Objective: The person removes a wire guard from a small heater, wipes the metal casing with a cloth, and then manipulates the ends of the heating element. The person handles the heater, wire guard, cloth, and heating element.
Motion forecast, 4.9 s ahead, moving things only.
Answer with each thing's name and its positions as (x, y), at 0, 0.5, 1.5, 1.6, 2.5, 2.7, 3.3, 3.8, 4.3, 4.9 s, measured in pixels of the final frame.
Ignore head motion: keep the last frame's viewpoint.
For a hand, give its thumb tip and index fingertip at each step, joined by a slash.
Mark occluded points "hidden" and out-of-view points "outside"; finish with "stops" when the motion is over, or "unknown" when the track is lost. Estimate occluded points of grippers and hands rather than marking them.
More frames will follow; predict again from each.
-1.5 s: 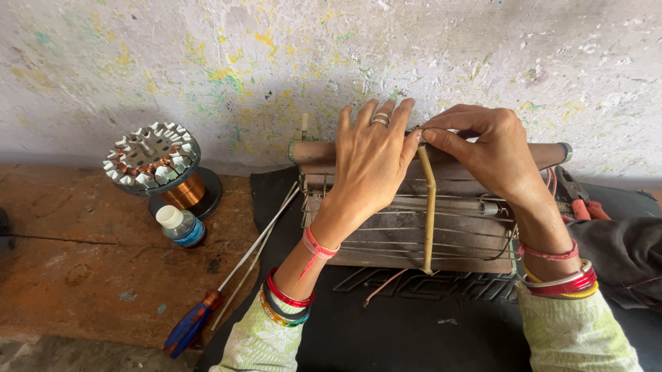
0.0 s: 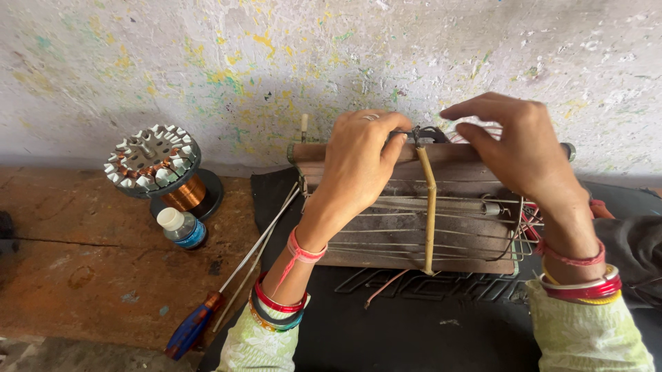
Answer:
small brown metal heater: (419, 204) (418, 204) (418, 209) (418, 209) (410, 205) (412, 202) (399, 160) (403, 154) (414, 172) (415, 189)
wire guard: (414, 223) (414, 223) (414, 223) (414, 223) (414, 223) (414, 223) (410, 180) (415, 170) (419, 187) (420, 202)
yellow-sleeved pink power cord: (430, 222) (430, 222) (430, 222) (430, 222) (430, 222) (430, 222) (408, 200) (408, 194) (604, 109) (537, 153)
left hand: (404, 137)/(406, 127) (406, 136)/(399, 125) (338, 126)/(327, 114) (355, 131)/(344, 123) (415, 165)/(392, 126) (412, 161)/(394, 130) (357, 108)/(333, 75) (358, 102)/(325, 81) (388, 125)/(358, 99) (410, 143)/(380, 114)
right hand: (459, 128)/(448, 110) (415, 174)/(433, 143) (488, 139)/(493, 119) (534, 120)/(532, 107) (497, 156)/(499, 134) (507, 144)/(511, 133) (578, 95)/(567, 79) (438, 270)/(418, 230) (603, 207)/(577, 193) (507, 148)/(515, 164)

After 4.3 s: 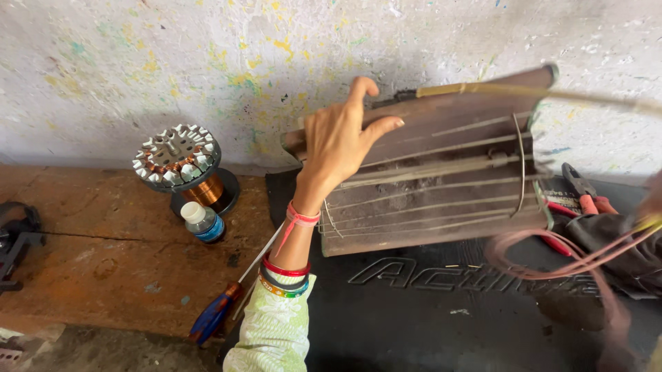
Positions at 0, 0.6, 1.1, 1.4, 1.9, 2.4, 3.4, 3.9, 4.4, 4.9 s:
small brown metal heater: (424, 168) (425, 185) (417, 193) (422, 204) (419, 206) (417, 204) (419, 201) (422, 195) stops
wire guard: (429, 182) (430, 198) (418, 208) (424, 219) (421, 218) (421, 218) (421, 216) (426, 209) stops
yellow-sleeved pink power cord: (610, 103) (546, 150) (554, 148) (503, 131) (540, 140) (555, 176) stops
left hand: (399, 123)/(370, 98) (420, 141)/(391, 113) (406, 149)/(379, 121) (414, 157)/(392, 124) (342, 125)/(329, 98) (340, 143)/(329, 130) (343, 144)/(323, 128) (336, 220)/(312, 198) (334, 229)/(315, 201) (332, 237)/(325, 207)
right hand: (613, 205)/(587, 191) (517, 148)/(525, 165) (542, 136)/(556, 147) (498, 133)/(506, 142) (549, 165)/(540, 146) (527, 196)/(531, 179) (524, 162)/(508, 168) (538, 209)/(525, 195) (539, 205)/(523, 192) (534, 209)/(527, 189)

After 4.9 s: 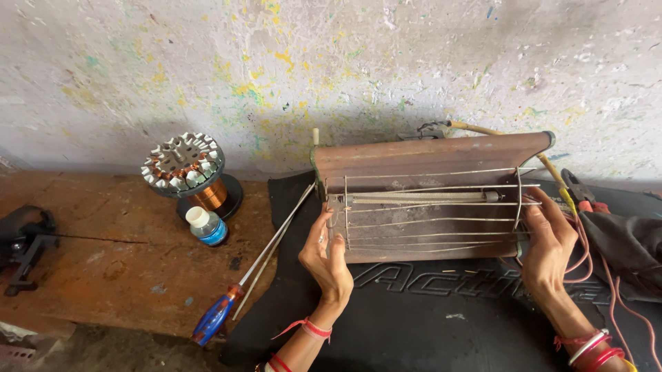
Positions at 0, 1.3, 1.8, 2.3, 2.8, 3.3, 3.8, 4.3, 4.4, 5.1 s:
small brown metal heater: (424, 197) (427, 200) (424, 200) (423, 201) (425, 205) (425, 201) (426, 191) (420, 194) (420, 194) (417, 184)
wire guard: (430, 212) (439, 218) (431, 221) (441, 227) (440, 227) (451, 232) (441, 201) (433, 208) (427, 206) (484, 164)
left hand: (338, 240)/(331, 210) (362, 246)/(327, 204) (318, 234)/(301, 213) (348, 278)/(310, 228) (352, 258)/(317, 216) (380, 296)/(321, 231) (365, 229)/(317, 182) (375, 263)/(335, 230) (408, 317)/(400, 298) (428, 232)/(436, 243)
right hand: (535, 210)/(529, 191) (500, 233)/(527, 209) (497, 229)/(514, 209) (521, 232)/(525, 207) (517, 237)/(526, 210) (533, 230)/(534, 206) (488, 244)/(583, 185) (482, 246)/(493, 175) (475, 241)/(480, 169) (509, 212)/(547, 148)

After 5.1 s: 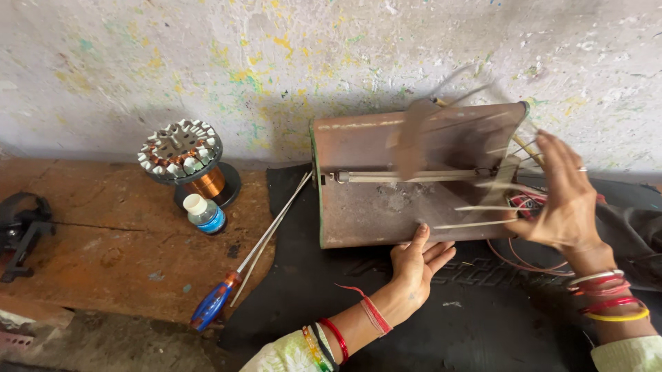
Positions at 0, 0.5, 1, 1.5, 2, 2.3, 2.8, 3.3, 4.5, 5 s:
wire guard: (481, 155) (615, 126) outside outside (661, 177) stops
dark grey cloth: (633, 238) (633, 238) (633, 238) (633, 238) outside (636, 243) (554, 226) (522, 271) (529, 281) (572, 269)
left hand: (424, 224)/(432, 234) (426, 226)/(435, 234) (423, 231)/(441, 235) (301, 133)/(271, 114) (288, 132)/(309, 129) (306, 128)/(314, 125) (315, 130)/(316, 121) (338, 142)/(320, 122) (327, 138)/(319, 131) (325, 140)/(318, 134)
right hand: (504, 203)/(543, 140) (607, 169)/(612, 125) (655, 171)/(641, 160) (630, 176)/(621, 163) (599, 193)/(596, 179) (587, 199)/(586, 184) (557, 210)/(554, 186) (342, 259)/(325, 237) (364, 249)/(347, 227) (494, 239)/(477, 203)

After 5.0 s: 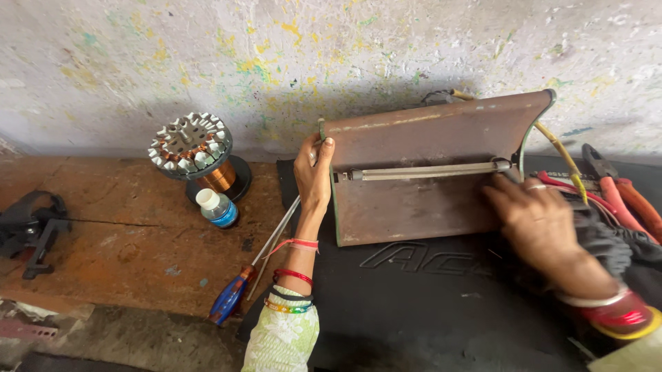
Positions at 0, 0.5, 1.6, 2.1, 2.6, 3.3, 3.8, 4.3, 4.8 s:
dark grey cloth: (595, 253) (566, 274) (592, 267) (559, 274) (544, 268) (581, 255) (576, 272) (572, 263) (549, 243)
left hand: (332, 128)/(325, 121) (331, 125)/(322, 117) (317, 127)/(321, 125) (320, 125)/(319, 120) (322, 121)/(320, 121) (323, 128)/(320, 125) (321, 131)/(320, 129) (318, 129)/(320, 129) (327, 147)/(326, 159)
right hand: (507, 224)/(489, 187) (399, 252)/(382, 220) (485, 243)/(467, 206) (380, 248)/(358, 214) (350, 242)/(325, 219) (476, 207)/(462, 175) (427, 228)/(409, 206) (556, 184)/(548, 169) (523, 155)/(527, 145)

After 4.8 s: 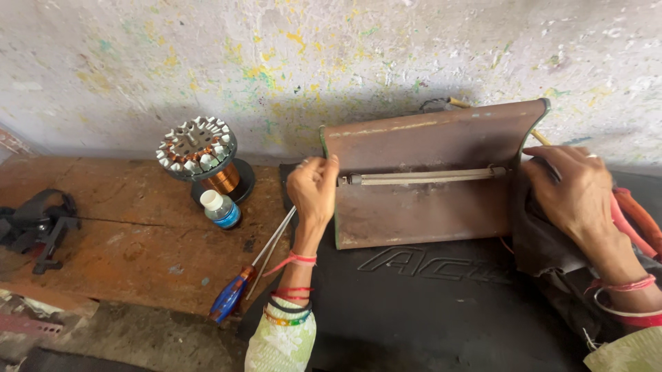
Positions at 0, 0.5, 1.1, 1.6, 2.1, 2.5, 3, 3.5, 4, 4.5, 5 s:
dark grey cloth: (553, 253) (564, 259) (577, 282) (594, 271) (547, 278) (546, 275) (548, 273) (547, 270) (545, 271) (585, 284) (535, 286)
left hand: (333, 153)/(331, 165) (327, 156)/(325, 159) (319, 154)/(321, 159) (331, 147)/(328, 137) (327, 139)/(331, 137) (328, 141)/(329, 136) (334, 143)/(333, 138) stops
right hand: (528, 165)/(532, 154) (533, 205)/(529, 183) (547, 234)/(512, 212) (495, 223)/(485, 196) (370, 234)/(344, 211) (384, 238)/(348, 223) (385, 240)/(351, 222) (395, 265)/(356, 258) (383, 248)/(358, 225) (521, 241)/(501, 209) (368, 267)/(340, 238)

